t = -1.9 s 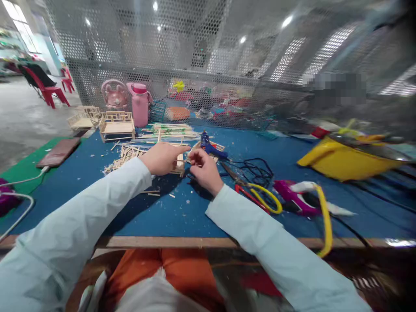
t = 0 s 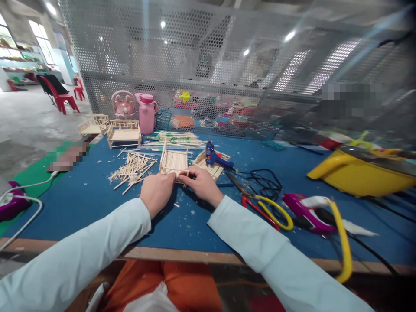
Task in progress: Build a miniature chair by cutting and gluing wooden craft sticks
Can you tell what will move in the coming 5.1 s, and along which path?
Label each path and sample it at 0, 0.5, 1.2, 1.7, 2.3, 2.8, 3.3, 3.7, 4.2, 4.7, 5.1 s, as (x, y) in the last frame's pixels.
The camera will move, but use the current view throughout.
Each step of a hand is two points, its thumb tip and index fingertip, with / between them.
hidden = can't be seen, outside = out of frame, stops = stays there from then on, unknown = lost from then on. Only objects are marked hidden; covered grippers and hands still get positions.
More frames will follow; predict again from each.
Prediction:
short wooden stick piece: (177, 176) (178, 176) (179, 176) (179, 176) (178, 176) (179, 176) (182, 175) (183, 176) (178, 185) stops
left hand: (172, 178)/(171, 183) (174, 176)/(175, 180) (175, 176)/(174, 180) (174, 176)/(175, 180) (175, 176)/(174, 181) (177, 177)/(178, 183) (180, 176)/(183, 180) (181, 176)/(184, 182) (177, 184)/(174, 194) (172, 179)/(168, 193) (174, 180)/(171, 190)
right hand: (178, 176)/(179, 180) (179, 177)/(181, 179) (180, 177)/(179, 180) (179, 178)/(179, 180) (179, 178)/(179, 180) (178, 178)/(178, 179) (181, 177)/(184, 184) (183, 177)/(180, 167) (177, 186)/(183, 192) (205, 181)/(206, 189) (263, 211)/(255, 198)

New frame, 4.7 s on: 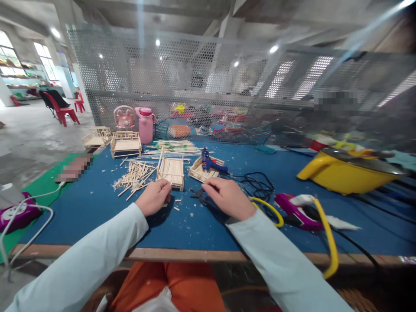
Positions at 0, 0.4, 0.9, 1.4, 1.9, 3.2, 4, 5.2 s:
red and yellow handled scissors: (261, 206) (246, 199) (247, 215) (228, 215) (202, 216) (206, 192) (203, 195) (202, 199)
short wooden stick piece: (178, 188) (179, 186) (180, 185) (188, 184) (189, 191) (179, 195) (185, 202) (182, 199)
left hand: (172, 184)/(169, 197) (174, 184)/(171, 194) (182, 182)/(180, 195) (186, 182)/(181, 204) (188, 191)/(181, 210) (182, 197)/(179, 203) (189, 205)/(187, 211) (181, 198)/(184, 203)
right hand: (202, 184)/(204, 192) (258, 210)/(250, 199) (235, 227)/(227, 203) unknown

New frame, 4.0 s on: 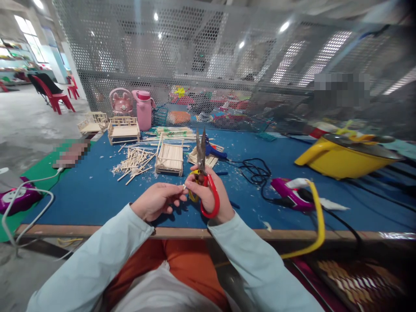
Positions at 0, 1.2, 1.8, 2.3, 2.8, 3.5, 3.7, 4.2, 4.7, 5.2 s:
left hand: (188, 189)/(186, 195) (180, 183)/(183, 188) (188, 183)/(185, 190) (189, 185)/(186, 192) (184, 190)/(190, 193) (187, 191)/(189, 191) (190, 192)/(187, 194) (182, 185)/(182, 188) (184, 187)/(185, 190) (187, 185)/(183, 191)
right hand: (184, 182)/(191, 170) (181, 187)/(188, 175) (182, 190)/(187, 177) (185, 186)/(192, 174) (183, 185)/(191, 174) (186, 181)/(193, 170) (184, 183)/(191, 172) (178, 189)/(187, 177) (185, 181)/(190, 174) (183, 182)/(190, 172)

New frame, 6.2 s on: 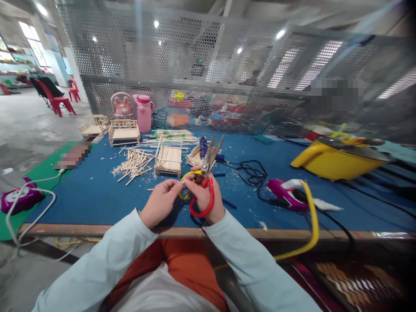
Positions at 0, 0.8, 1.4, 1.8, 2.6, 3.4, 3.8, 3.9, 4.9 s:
red and yellow handled scissors: (203, 178) (190, 191) (190, 191) (189, 191) (189, 193) (198, 182) (201, 177) (201, 177) (187, 190)
short wooden stick piece: (182, 183) (180, 166) (179, 167) (180, 168) (181, 171) (181, 175) (181, 179) (181, 180) (180, 167)
left hand: (185, 182)/(183, 189) (177, 164)/(177, 176) (176, 167)/(179, 178) (176, 170)/(179, 178) (178, 172)/(181, 181) (177, 175)/(180, 181) (179, 181)/(183, 182) (179, 180)/(181, 182) (177, 170)/(180, 168)
right hand: (185, 180)/(192, 170) (185, 196)/(176, 184) (185, 198)/(174, 183) (185, 198)/(171, 181) (181, 197)/(172, 187) (183, 179)/(184, 177) (183, 179)/(188, 171) (182, 181)/(186, 171) (178, 194)/(172, 186)

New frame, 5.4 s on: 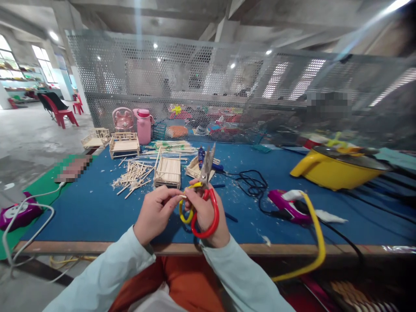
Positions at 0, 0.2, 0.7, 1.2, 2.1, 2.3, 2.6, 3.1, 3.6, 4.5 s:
red and yellow handled scissors: (203, 191) (202, 191) (198, 193) (186, 194) (176, 196) (183, 192) (182, 193) (187, 196) (186, 200) (188, 199)
short wooden stick piece: (183, 196) (182, 196) (178, 196) (173, 198) (170, 198) (173, 199) (173, 197) (172, 199) (175, 203) (177, 198)
left hand: (180, 195)/(184, 196) (182, 196)/(183, 196) (182, 194)/(181, 200) (175, 200)/(178, 198) (163, 187)/(176, 196) (169, 195)/(178, 195) (174, 202)/(180, 194) (176, 202)/(180, 192) (178, 207)/(181, 192) (181, 199)/(181, 205)
right hand: (186, 186)/(189, 185) (184, 190)/(188, 185) (179, 192)/(188, 182) (178, 199)/(176, 186) (172, 200)/(170, 188) (175, 197)/(174, 186) (174, 199)/(175, 186) (175, 203)/(175, 190) (174, 211)/(173, 192) (174, 203)/(177, 189)

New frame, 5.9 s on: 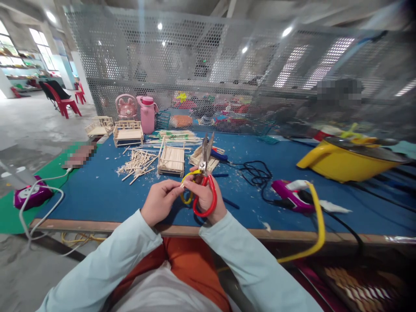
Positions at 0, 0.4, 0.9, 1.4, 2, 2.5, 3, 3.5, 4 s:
red and yellow handled scissors: (202, 176) (201, 177) (198, 187) (195, 190) (194, 191) (204, 178) (209, 185) (205, 186) (259, 208)
short wooden stick piece: (182, 185) (182, 183) (176, 175) (180, 173) (179, 173) (184, 183) (185, 189) (181, 184) (155, 192)
left hand: (185, 188)/(188, 190) (186, 184)/(188, 189) (178, 176)/(180, 181) (178, 175)/(182, 177) (178, 176)/(182, 184) (183, 183)/(185, 189) (184, 188)/(187, 193) (182, 188)/(186, 187) (160, 193)/(159, 201)
right hand: (184, 181)/(191, 170) (183, 181)/(191, 171) (192, 192)/(186, 181) (191, 202)/(180, 184) (185, 194)/(184, 199) (182, 181)/(191, 171) (186, 186)/(195, 177) (185, 184)/(192, 174) (245, 208)/(256, 199)

